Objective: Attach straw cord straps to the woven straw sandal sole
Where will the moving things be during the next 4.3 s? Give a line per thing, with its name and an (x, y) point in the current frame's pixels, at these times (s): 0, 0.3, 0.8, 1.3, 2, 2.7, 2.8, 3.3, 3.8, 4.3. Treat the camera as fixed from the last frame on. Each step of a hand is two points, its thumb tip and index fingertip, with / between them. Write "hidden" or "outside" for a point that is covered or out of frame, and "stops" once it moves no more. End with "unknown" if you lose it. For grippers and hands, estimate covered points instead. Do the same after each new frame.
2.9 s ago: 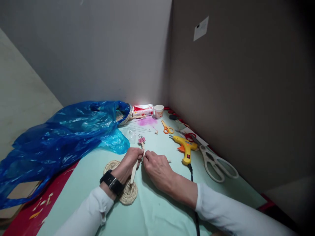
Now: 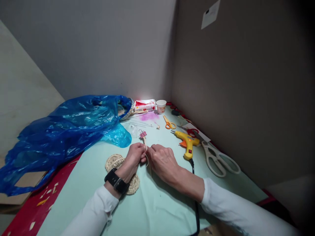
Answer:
right hand: (149, 155)/(149, 155) (151, 159)/(147, 158) (146, 148)/(147, 145) (143, 151)/(145, 147) (143, 148)/(144, 146) (148, 151)/(150, 150) (150, 153)/(151, 153) (149, 164)/(145, 166) (214, 147)/(217, 165) (206, 166)/(210, 167)

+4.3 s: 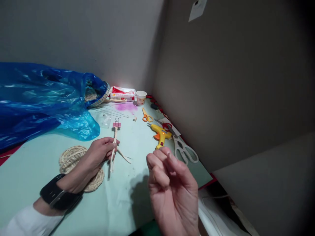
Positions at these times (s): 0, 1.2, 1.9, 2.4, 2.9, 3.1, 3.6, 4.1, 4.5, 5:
braided straw cord: (115, 143) (115, 140) (116, 138) (116, 135) (117, 137) (117, 139) (115, 139) (114, 142) (115, 139) (115, 136)
left hand: (121, 145)/(119, 143) (117, 142)/(116, 139) (115, 141)/(113, 148) (122, 147)/(125, 150) (124, 138)/(119, 145) (122, 139)/(117, 145) (119, 143)/(112, 147) (117, 145)/(114, 147) (116, 145)/(114, 151) (119, 151)/(123, 155)
right hand: (172, 157)/(176, 158) (116, 139)/(118, 147) (119, 139)/(118, 147) (117, 140)/(118, 147) (120, 140)/(117, 148) (125, 144)/(122, 150) (121, 152)/(117, 152) (116, 141)/(117, 140) (116, 142)/(122, 149) (114, 141)/(117, 148)

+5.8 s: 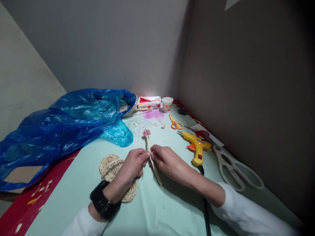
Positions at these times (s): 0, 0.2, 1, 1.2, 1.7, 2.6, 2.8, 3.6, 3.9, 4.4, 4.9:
left hand: (152, 151)/(148, 161) (152, 154)/(146, 163) (149, 157)/(145, 163) (151, 156)/(146, 162) (151, 158)/(154, 160) (153, 167)/(156, 173) (146, 153)/(148, 158) (152, 158)/(149, 163) (151, 160)/(146, 166) (151, 160)/(146, 166) (152, 161)/(148, 170)
right hand: (154, 156)/(153, 160) (157, 160)/(155, 161) (152, 171)/(146, 172) (151, 152)/(149, 155) (148, 153)/(153, 164) (146, 155)/(148, 163) (148, 155)/(149, 161) (159, 165)/(155, 167) (158, 165)/(154, 169) (149, 172)/(147, 169) (149, 156)/(155, 168)

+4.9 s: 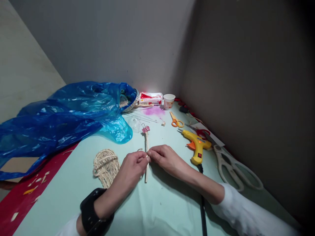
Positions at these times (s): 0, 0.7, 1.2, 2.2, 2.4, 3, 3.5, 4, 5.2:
left hand: (151, 157)/(147, 166) (154, 168)/(156, 173) (153, 153)/(151, 162) (148, 156)/(146, 165) (150, 158)/(147, 165) (147, 160)/(149, 169) (150, 170)/(155, 172) (150, 154)/(151, 161) (148, 157)/(145, 162)
right hand: (148, 152)/(154, 164) (145, 152)/(147, 160) (150, 155)/(147, 161) (152, 172)/(147, 173) (151, 158)/(149, 159) (149, 157)/(152, 169) (146, 156)/(144, 162) (144, 157)/(150, 167) (149, 166)/(148, 171)

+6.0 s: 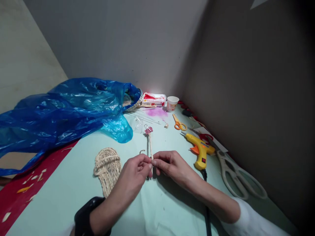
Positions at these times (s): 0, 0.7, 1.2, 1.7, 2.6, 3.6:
braided straw cord: (151, 149) (151, 148) (152, 151) (156, 148) (157, 142) (169, 123)
pink binder clip: (149, 130) (149, 130) (149, 130) (149, 131) (149, 128) (133, 112)
left hand: (154, 164)/(154, 168) (153, 172)/(158, 175) (142, 139)/(143, 146) (151, 131)/(151, 128) (153, 125)/(154, 125) (136, 112)/(138, 113)
right hand: (151, 159)/(153, 172) (153, 162)/(152, 171) (152, 157)/(152, 168) (155, 155)/(154, 165) (158, 148)/(156, 157) (173, 132)/(170, 138)

